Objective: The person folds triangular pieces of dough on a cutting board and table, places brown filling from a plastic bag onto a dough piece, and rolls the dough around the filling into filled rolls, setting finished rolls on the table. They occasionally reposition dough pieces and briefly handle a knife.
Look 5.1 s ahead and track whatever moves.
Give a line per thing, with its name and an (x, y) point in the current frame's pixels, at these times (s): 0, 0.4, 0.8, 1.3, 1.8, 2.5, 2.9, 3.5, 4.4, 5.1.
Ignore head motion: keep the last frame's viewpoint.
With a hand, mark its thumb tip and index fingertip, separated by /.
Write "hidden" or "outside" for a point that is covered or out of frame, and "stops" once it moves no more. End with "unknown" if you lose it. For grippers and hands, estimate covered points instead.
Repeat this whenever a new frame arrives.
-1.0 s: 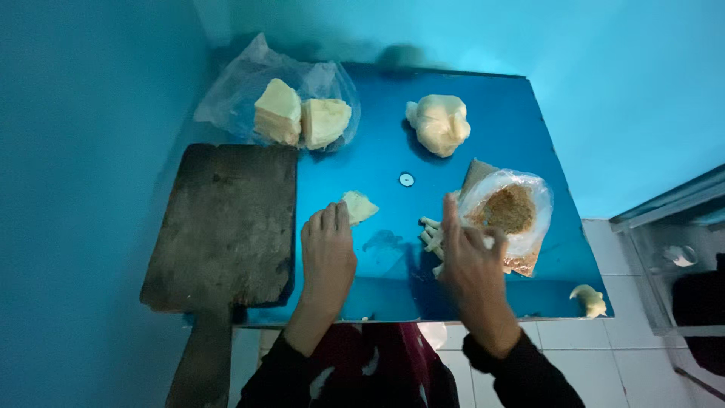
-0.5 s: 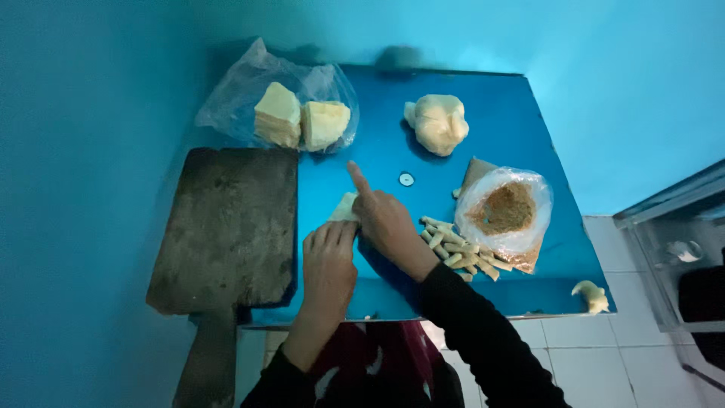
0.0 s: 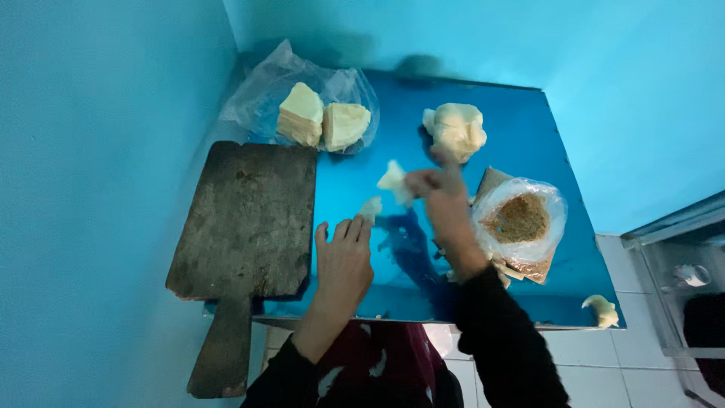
thin pale dough wrapper: (394, 181) (392, 275) (402, 271) (402, 279) (414, 267) (407, 263) (402, 275) stops
thin pale dough wrapper piece: hidden hidden hidden (401, 281) (389, 283) (363, 238) (366, 245) (397, 273) (403, 283) (403, 283)
left hand: (354, 249)/(364, 224) (367, 272)/(369, 254) (391, 272)/(387, 270) (392, 274)/(378, 249) (376, 279)/(379, 258) (360, 233)/(360, 213) (361, 236)/(370, 236) (390, 283)/(396, 270) (370, 310)/(383, 296) (378, 303)/(386, 286)
right hand: (410, 181)/(431, 148) (413, 278)/(413, 237) (401, 294)/(404, 231) (413, 269)/(423, 221) (425, 255)/(438, 214) (420, 266)/(433, 213) (406, 283)/(419, 223) (417, 270)/(414, 230) (618, 379)/(602, 325) (488, 288)/(470, 273)

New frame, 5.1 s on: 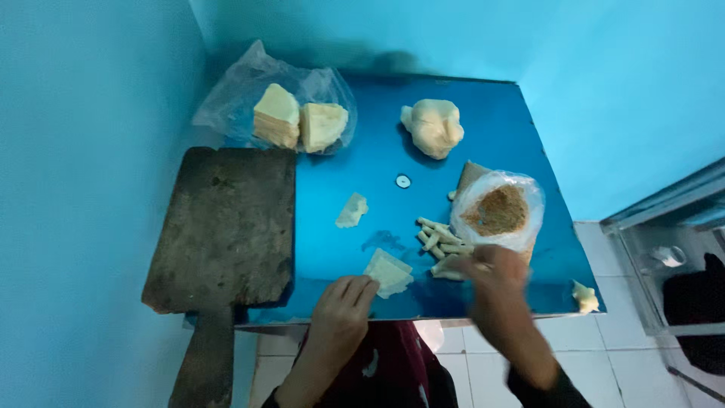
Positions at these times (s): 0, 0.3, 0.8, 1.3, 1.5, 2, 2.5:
right hand: (472, 279)/(453, 266) (411, 269)/(381, 252) (413, 248)/(400, 228) (504, 219)/(508, 186) (472, 219)/(489, 182) (483, 211)/(503, 180) (401, 287)/(394, 247)

